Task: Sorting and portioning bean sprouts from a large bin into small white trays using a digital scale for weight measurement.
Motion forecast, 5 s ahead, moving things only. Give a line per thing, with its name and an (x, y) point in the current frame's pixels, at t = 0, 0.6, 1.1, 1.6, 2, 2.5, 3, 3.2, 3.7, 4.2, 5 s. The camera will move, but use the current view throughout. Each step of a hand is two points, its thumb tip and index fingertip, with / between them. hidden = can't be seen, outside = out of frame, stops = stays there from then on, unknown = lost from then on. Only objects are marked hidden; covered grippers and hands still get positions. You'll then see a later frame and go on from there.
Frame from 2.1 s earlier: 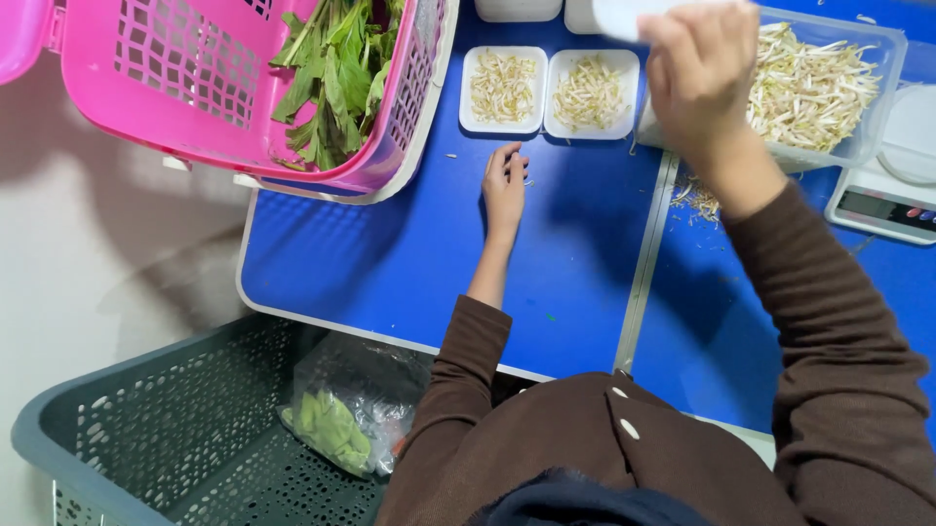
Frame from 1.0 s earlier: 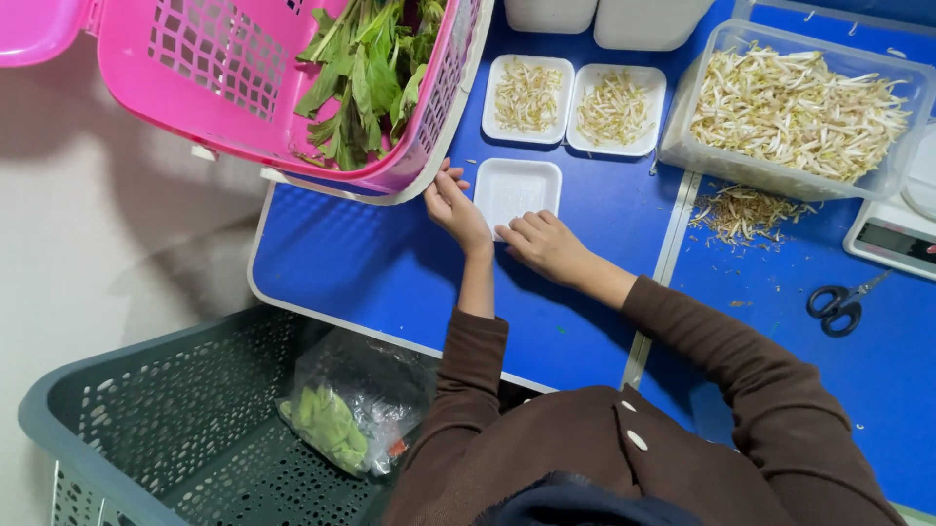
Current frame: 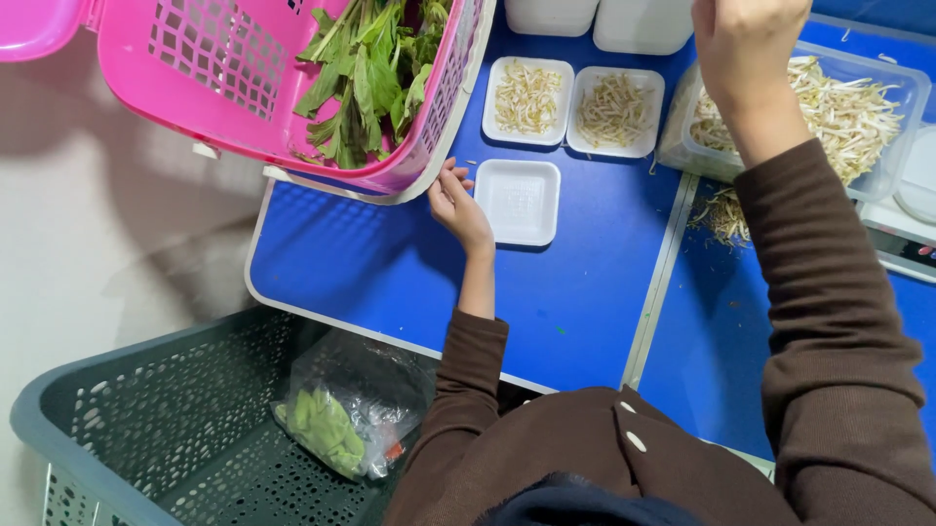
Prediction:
handful of bean sprouts: hidden hidden hidden hidden hidden (763, 138) (817, 91) (789, 82) (757, 110) (781, 110) (771, 108)
left hand: (443, 173)/(452, 163) (441, 171)/(448, 161) (439, 174)/(449, 162) (442, 174)/(453, 161) (497, 186)/(509, 177) (677, 212)/(689, 214) (751, 65)/(767, 54) (753, 67)/(778, 72) (756, 75)/(779, 65) (778, 85)/(797, 71) (764, 84)/(790, 72)
right hand: outside/(691, 2) (600, 246)/(608, 235) (701, 11)/outside (736, 92)/(752, 57) (728, 132)/(741, 95) (741, 160)/(742, 123) (825, 86)/(829, 85) (816, 83)/(827, 76) (790, 106)/(791, 85) (812, 104)/(818, 85) (802, 120)/(801, 108)

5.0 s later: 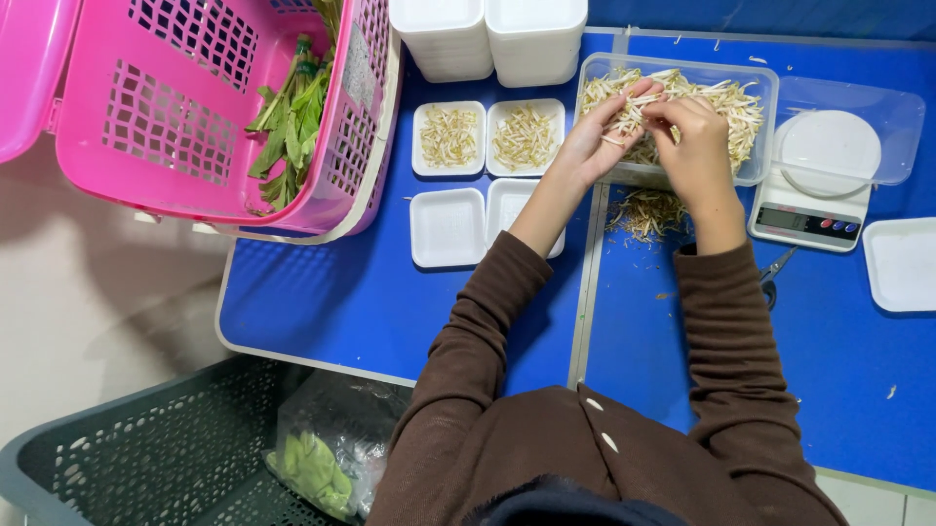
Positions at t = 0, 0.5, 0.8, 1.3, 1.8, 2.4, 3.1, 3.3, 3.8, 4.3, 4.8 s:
handful of bean sprouts: (632, 115) (631, 117) (629, 116) (630, 118) (631, 119) (633, 120) (624, 122) (630, 118) (630, 118) (618, 118) (607, 103)
left hand: (628, 96)/(650, 83) (626, 97)/(651, 84) (629, 97)/(651, 83) (630, 101)/(650, 88) (630, 99)/(653, 86) (630, 100)/(652, 90) (629, 99)/(648, 88) (628, 100)/(650, 88) (621, 88)/(655, 87) (601, 83)/(653, 85) (601, 83)/(655, 86)
right hand: (649, 122)/(643, 112) (669, 116)/(656, 107) (648, 115)/(652, 95) (655, 110)/(646, 101) (651, 103)/(648, 101) (667, 98)/(665, 96) (656, 108)/(646, 103) (662, 99)/(649, 96) (649, 190)/(653, 202) (628, 134)/(621, 135) (604, 126)/(605, 132)

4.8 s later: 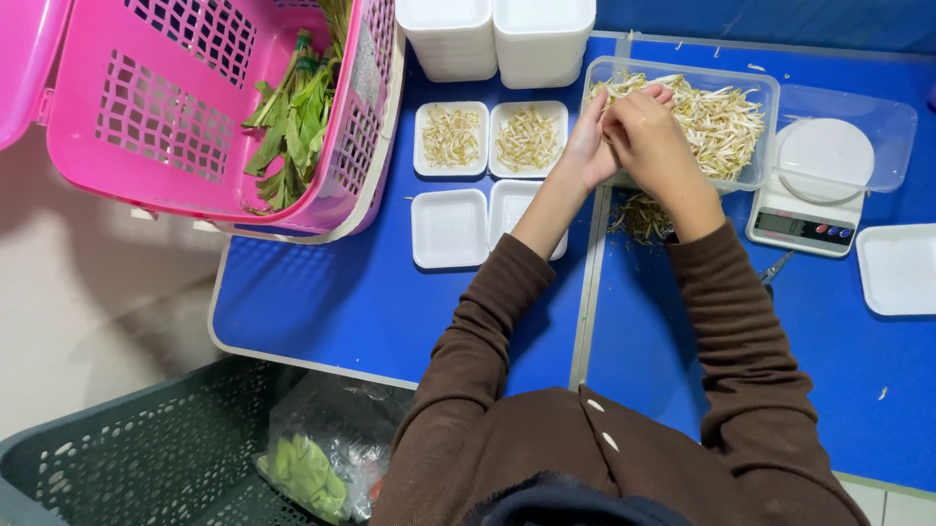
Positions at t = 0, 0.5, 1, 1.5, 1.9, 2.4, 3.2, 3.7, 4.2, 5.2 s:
handful of bean sprouts: (614, 105) (611, 106) (611, 106) (610, 111) (610, 108) (621, 127) (634, 119) stops
left hand: (608, 85)/(660, 89) (605, 86)/(658, 91) (601, 88)/(654, 94) (597, 90)/(633, 105) (598, 86)/(659, 88) (599, 87)/(653, 90) (595, 84)/(658, 85) stops
right hand: (613, 128)/(614, 134) (615, 131)/(616, 135) (611, 136)/(616, 137) (614, 120)/(604, 118) (602, 129)/(607, 132) (629, 114)/(633, 113) (626, 161)/(608, 155) (626, 164)/(606, 152) (618, 157)/(607, 154) (667, 165)/(651, 161)

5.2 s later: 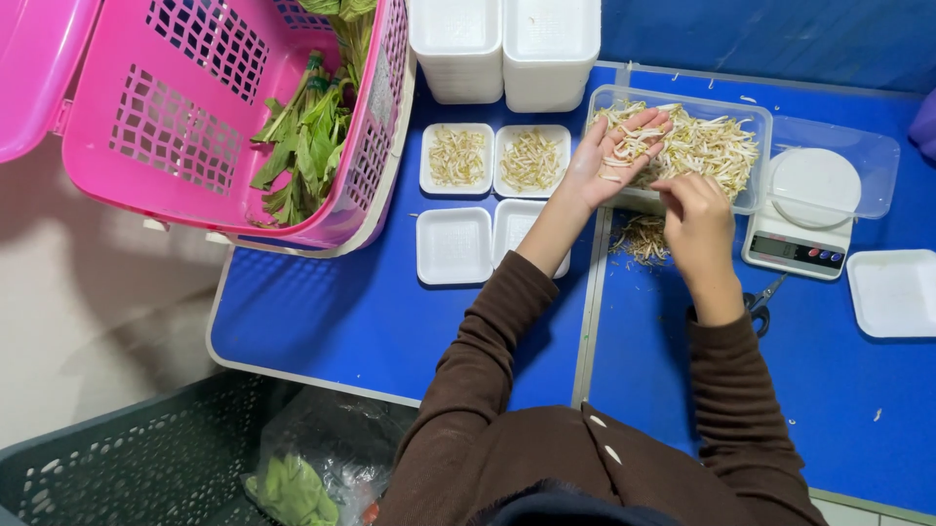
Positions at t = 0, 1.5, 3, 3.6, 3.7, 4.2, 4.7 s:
handful of bean sprouts: (632, 145) (830, 184) stops
small pinch of bean sprouts: hidden hidden hidden hidden (663, 170) (694, 153) (661, 170)
left hand: (603, 114)/(654, 112) (935, 115)/(924, 128) (612, 102)/(643, 91) (612, 100)/(642, 90) (613, 99)/(642, 90) (637, 107)/(668, 108) (651, 136)/(681, 135)
right hand: (668, 191)/(652, 187) (738, 275)/(720, 284) (693, 181)/(693, 159) (651, 194)/(650, 166) (655, 182)/(658, 170) (699, 139)/(700, 143) (683, 148)/(681, 134)

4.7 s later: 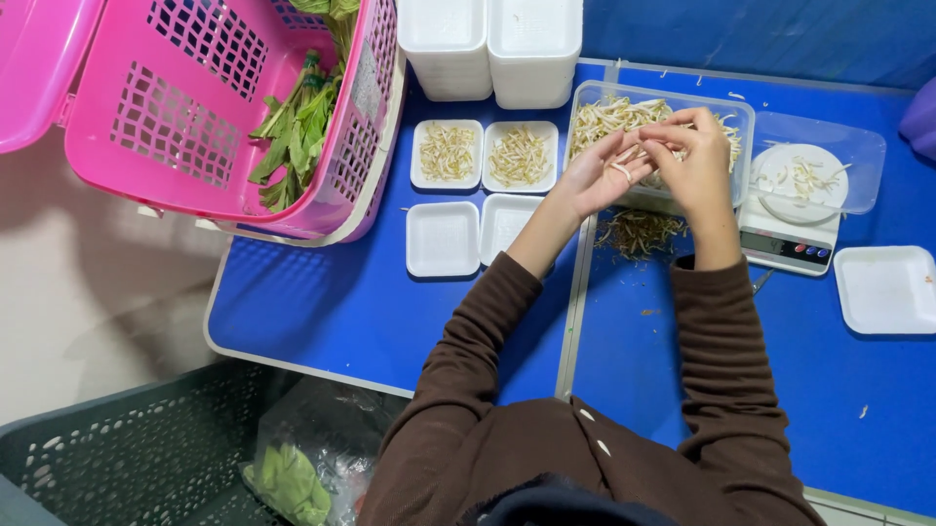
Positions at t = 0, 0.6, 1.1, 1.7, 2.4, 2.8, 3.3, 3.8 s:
small pinch of bean sprouts: (629, 164) (623, 171) (635, 166) (630, 176) (632, 168) (643, 179) (635, 249) (630, 298)
left hand: (622, 130)/(651, 129) (620, 135)/(634, 138) (634, 144)/(655, 139) (639, 154)/(652, 147) (612, 136)/(656, 142) (607, 141)/(668, 153) (679, 232)/(692, 197) (633, 303)/(643, 266)
right hand: (646, 140)/(643, 127) (623, 153)/(617, 142) (653, 133)/(649, 132) (655, 152)/(646, 152) (661, 202)/(667, 206) (690, 199)/(677, 203) (688, 214)/(661, 197) (641, 279)/(627, 270)

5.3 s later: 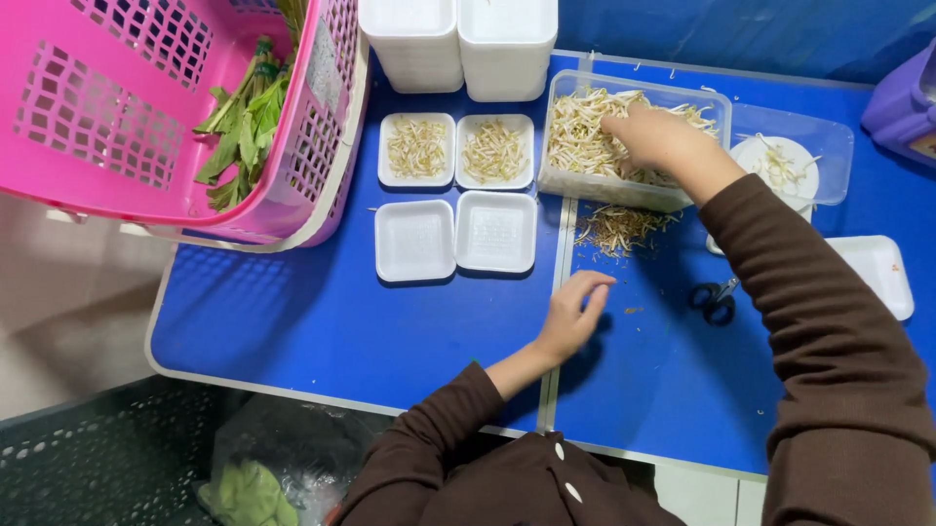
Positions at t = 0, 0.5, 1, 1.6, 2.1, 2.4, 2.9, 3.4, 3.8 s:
clump of bean sprouts: hidden hidden hidden hidden hidden hidden hidden (651, 139) (662, 114)
left hand: (603, 286)/(617, 281) (749, 480)/(761, 483) (732, 419)/(746, 418) (732, 431)/(742, 436) (711, 438)/(705, 440) (731, 427)/(728, 430) (731, 426)/(701, 423) (616, 152)/(628, 158) (616, 110)/(642, 106)
right hand: (626, 171)/(607, 136) (626, 178)/(601, 125) (613, 173)/(602, 123) (604, 166)/(599, 120) (603, 170)/(604, 131) (612, 166)/(612, 132) (621, 165)/(617, 137) (655, 127)/(652, 126) (664, 104)/(678, 101)

